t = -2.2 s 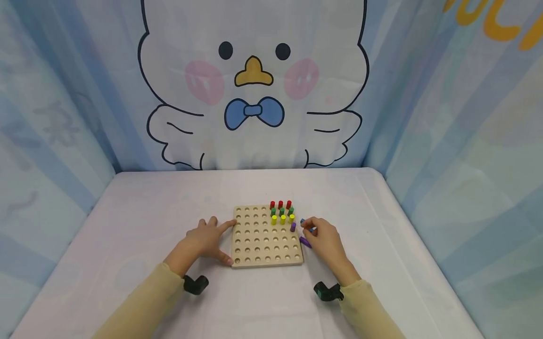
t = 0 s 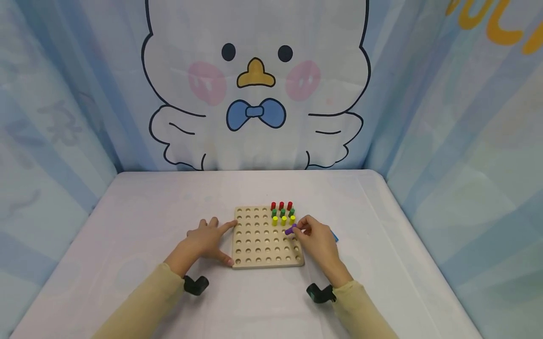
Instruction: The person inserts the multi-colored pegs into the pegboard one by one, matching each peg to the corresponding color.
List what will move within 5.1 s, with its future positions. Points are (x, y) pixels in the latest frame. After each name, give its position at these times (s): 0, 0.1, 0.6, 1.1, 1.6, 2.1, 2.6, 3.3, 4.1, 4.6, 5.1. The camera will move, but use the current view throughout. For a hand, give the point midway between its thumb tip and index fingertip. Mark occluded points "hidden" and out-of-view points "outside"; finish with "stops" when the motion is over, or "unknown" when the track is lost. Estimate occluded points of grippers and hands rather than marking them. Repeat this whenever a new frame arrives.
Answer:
purple peg: (333, 243) (333, 243) (333, 243) (333, 243) (333, 243) (333, 243) (333, 243) (329, 242) (325, 240) (324, 235) (305, 233)
right hand: (297, 229) (296, 226) (293, 222) (291, 222) (291, 224) (289, 224) (290, 224) (312, 226) (323, 238) (319, 234) (307, 224)

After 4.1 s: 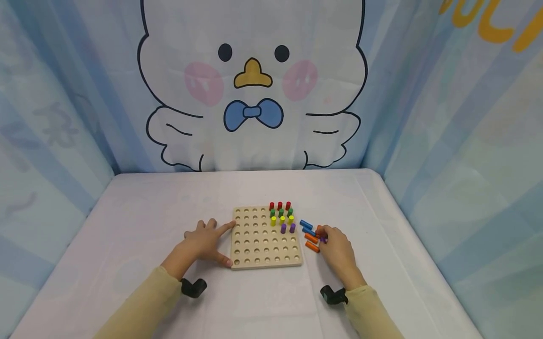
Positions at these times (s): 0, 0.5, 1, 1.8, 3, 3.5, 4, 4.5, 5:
purple peg: (323, 239) (323, 234) (303, 233) (280, 228) (275, 230) stops
right hand: (321, 238) (318, 233) (306, 224) (288, 221) (280, 225) (278, 227) (277, 228) (304, 224) (326, 239)

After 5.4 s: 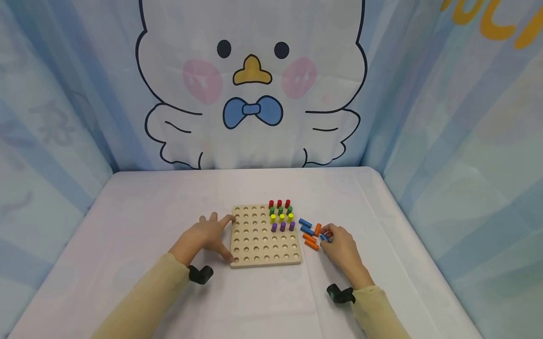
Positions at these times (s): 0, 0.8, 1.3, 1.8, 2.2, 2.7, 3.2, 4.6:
blue peg: (325, 237) (295, 232) stops
blue peg: (307, 230) (307, 230) (307, 230) (307, 230) (307, 230) (307, 230) (307, 230) (290, 231)
right hand: (323, 237) (301, 227) (300, 229) (297, 229) (304, 222) (311, 228) (313, 230) (293, 222)

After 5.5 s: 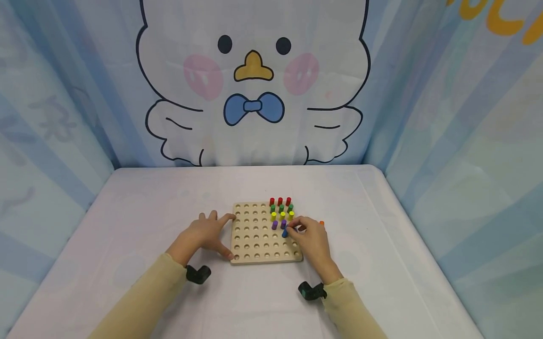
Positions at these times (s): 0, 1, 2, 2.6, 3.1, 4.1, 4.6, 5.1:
blue peg: (304, 219) (304, 219) (308, 221) (309, 219) (294, 222) (276, 233) stops
right hand: (289, 227) (306, 220) (314, 222) (310, 215) (297, 215) (280, 227) stops

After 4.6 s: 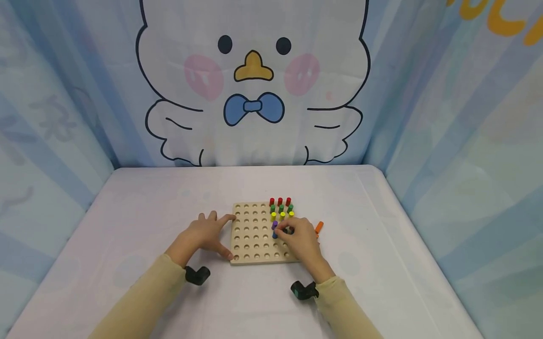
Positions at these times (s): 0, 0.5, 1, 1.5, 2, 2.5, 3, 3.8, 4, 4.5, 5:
orange peg: hidden hidden hidden (309, 241) (310, 240) (300, 238) (296, 241) stops
right hand: (277, 231) (281, 230) (301, 230) (306, 239) (305, 239) (301, 233) (300, 233) (304, 229) (309, 229) (314, 233) (314, 230)

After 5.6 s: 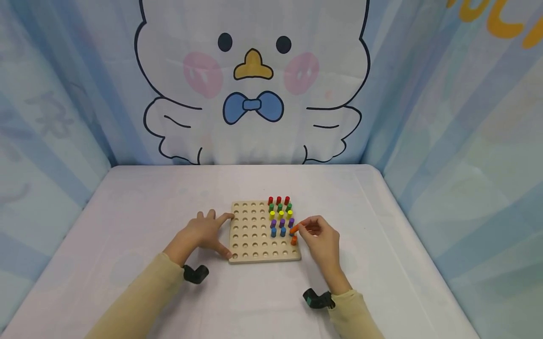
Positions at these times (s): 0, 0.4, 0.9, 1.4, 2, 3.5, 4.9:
orange peg: (294, 229) (286, 238) (286, 240) (285, 240) (284, 242) (284, 242) hidden
right hand: (302, 224) (293, 233) (290, 236) (288, 236) (298, 224) (312, 221) unknown

